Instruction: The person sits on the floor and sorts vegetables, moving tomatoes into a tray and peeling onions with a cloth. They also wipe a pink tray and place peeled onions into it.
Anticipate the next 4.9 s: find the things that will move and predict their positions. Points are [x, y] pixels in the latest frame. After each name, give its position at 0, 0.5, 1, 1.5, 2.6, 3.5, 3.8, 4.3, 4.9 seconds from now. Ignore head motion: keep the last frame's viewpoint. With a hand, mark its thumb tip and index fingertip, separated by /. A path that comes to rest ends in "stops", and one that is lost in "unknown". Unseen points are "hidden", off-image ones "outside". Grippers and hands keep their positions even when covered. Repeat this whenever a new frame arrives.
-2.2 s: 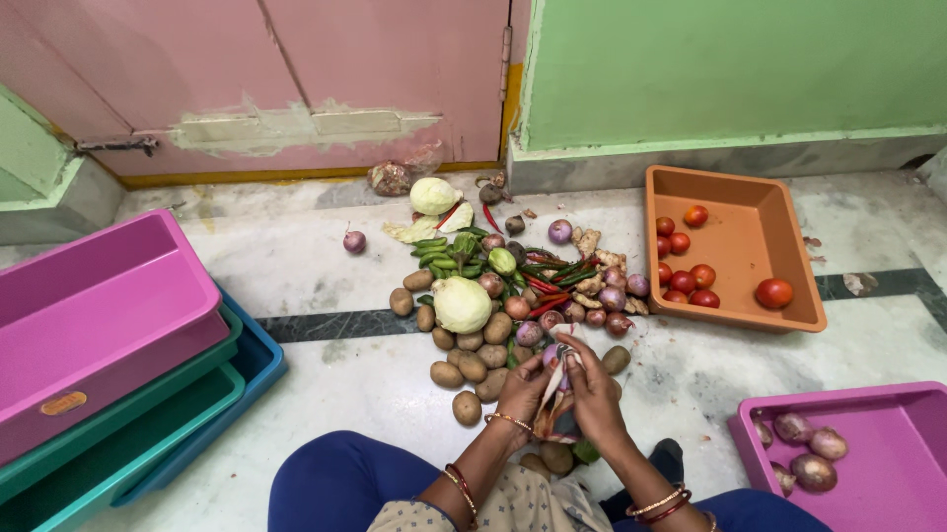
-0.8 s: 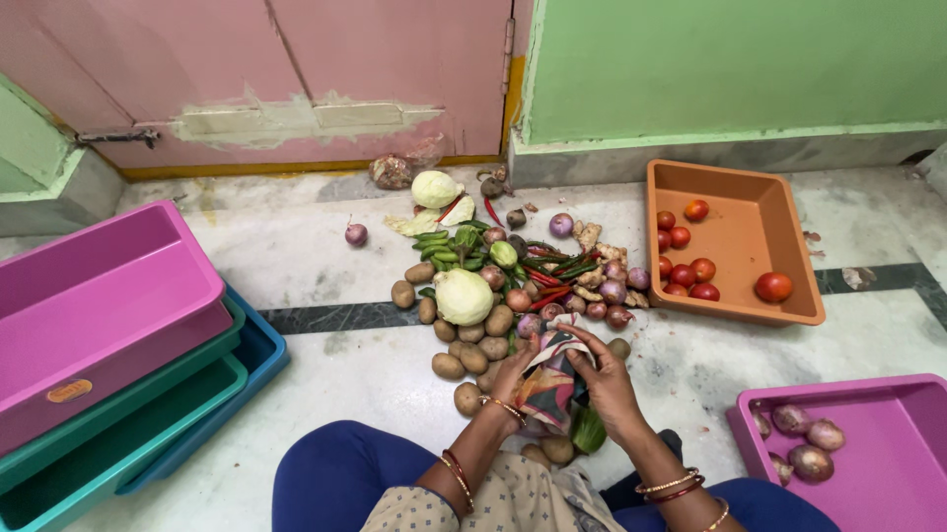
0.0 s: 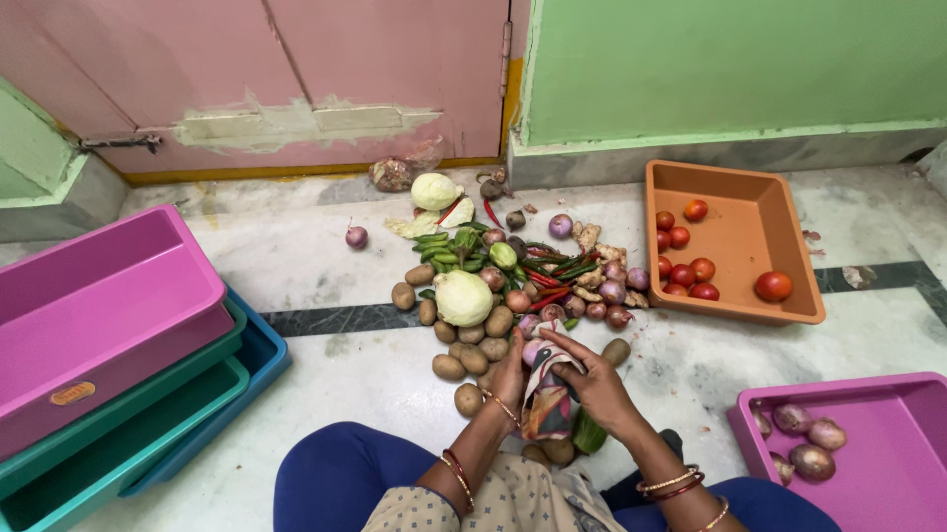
patterned cloth: [549, 393] [556, 412] [550, 404] [550, 404] [550, 404] [550, 404] [550, 404] [542, 406] [545, 375]
large purple onion: [534, 352] [514, 339] [680, 308] [831, 430] [788, 441] stops
small purple onion: [528, 324] [528, 324] [528, 324] [528, 324] hidden [529, 329] [521, 327] [531, 327] [547, 331]
left hand: [514, 330]/[549, 338] [493, 327]/[515, 336] [682, 314]/[674, 292] [863, 404]/[862, 421] [554, 337]/[557, 322] [518, 329]/[508, 316] [530, 330]/[518, 312] [529, 328]/[528, 312] [550, 343]/[547, 317]
right hand: [551, 367]/[544, 330] [573, 395]/[562, 348] [709, 314]/[699, 301] [857, 410]/[847, 404] [672, 349]/[674, 334] [539, 341]/[530, 315] [539, 339]/[529, 309] [558, 395]/[559, 361] [546, 348]/[542, 310]

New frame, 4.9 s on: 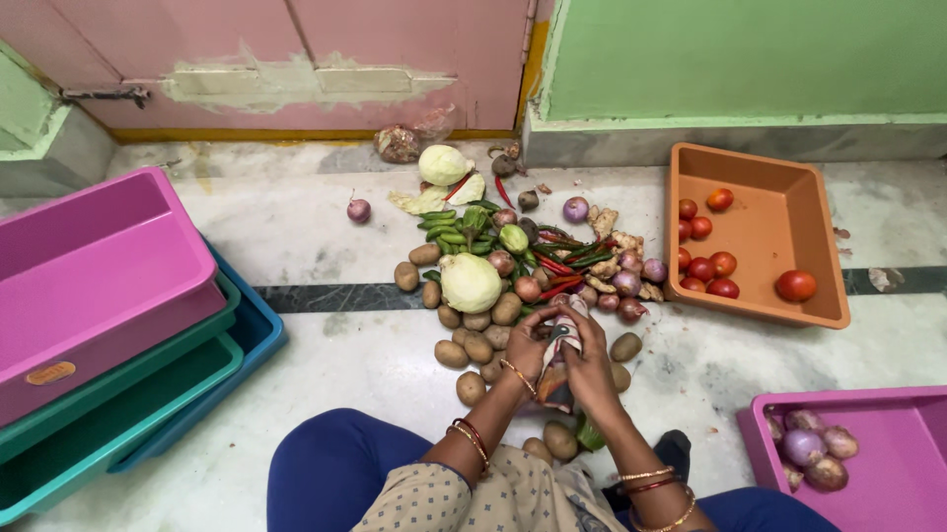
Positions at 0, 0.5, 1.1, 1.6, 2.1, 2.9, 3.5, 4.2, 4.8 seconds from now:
patterned cloth: [558, 366] [581, 355] [579, 344] [573, 342] [579, 338] [569, 341] [555, 337] [585, 347] [601, 364]
small purple onion: [561, 321] [581, 325] hidden hidden hidden hidden hidden [558, 307] [569, 318]
left hand: [566, 334]/[564, 307] [582, 354]/[578, 313] [578, 348]/[579, 317] [581, 346]/[574, 310] [584, 350]/[582, 322] [571, 345]/[573, 314] [549, 315]/[561, 305] [531, 303]/[554, 304] [550, 313]/[565, 308]
right hand: [564, 341]/[563, 302] [609, 324]/[600, 299] [611, 332]/[602, 320] [592, 327]/[608, 303] [606, 325]/[611, 304] [578, 326]/[603, 295] [574, 338]/[574, 296] [624, 346]/[594, 314] [642, 369]/[617, 320]

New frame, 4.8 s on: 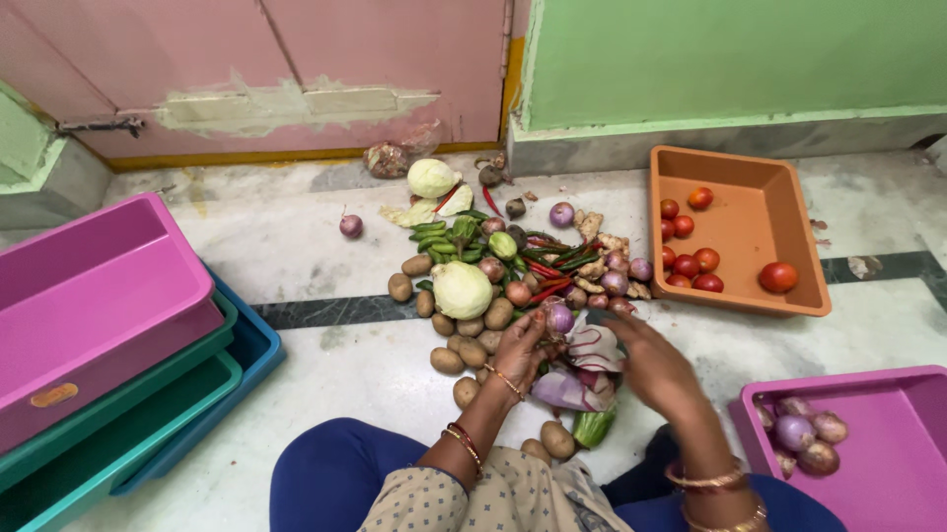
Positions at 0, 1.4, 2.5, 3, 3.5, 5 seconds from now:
patterned cloth: [582, 369] [582, 369] [582, 369] [584, 347] [585, 348] [560, 348]
small purple onion: [558, 318] outside hidden hidden hidden hidden
left hand: [540, 314]/[555, 308] [848, 456]/[837, 472] [550, 388]/[561, 385] [556, 403]/[559, 387] [553, 386]/[553, 361] [555, 366]/[552, 339]
right hand: [630, 364]/[604, 317] [844, 467]/[826, 455] [585, 408]/[567, 391] [577, 388]/[584, 323] [600, 356]/[598, 334] [557, 341]/[559, 327]

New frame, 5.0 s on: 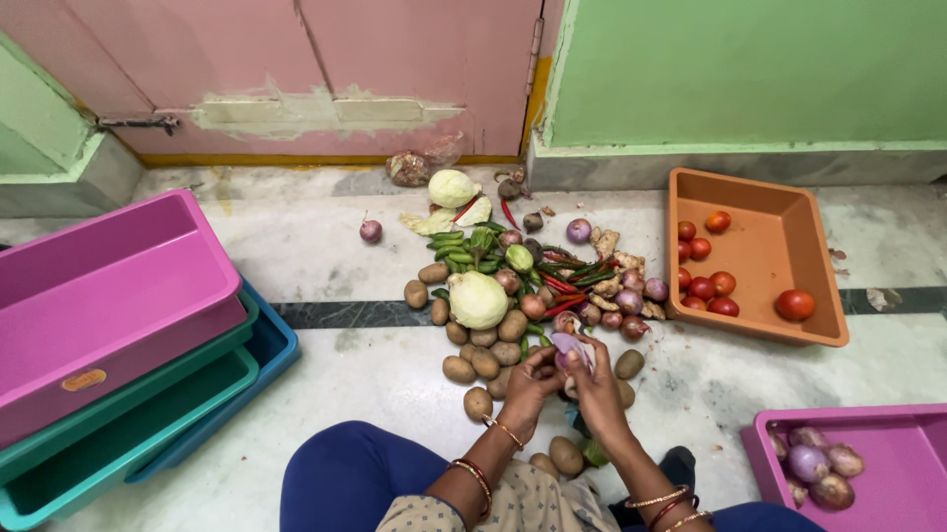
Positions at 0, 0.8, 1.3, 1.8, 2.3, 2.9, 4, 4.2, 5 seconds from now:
left hand: [569, 376]/[566, 350] [571, 375]/[566, 346] [569, 372]/[569, 347] [552, 353]/[557, 338] [564, 359]/[567, 337] [569, 367]/[566, 345] [566, 369]/[570, 349] [564, 364]/[569, 349] [558, 357]/[569, 352]
right hand: [572, 352]/[573, 338] [587, 347]/[583, 337] [591, 343]/[578, 336] [568, 355]/[568, 327] [575, 350]/[574, 331] [578, 346]/[578, 335] stops

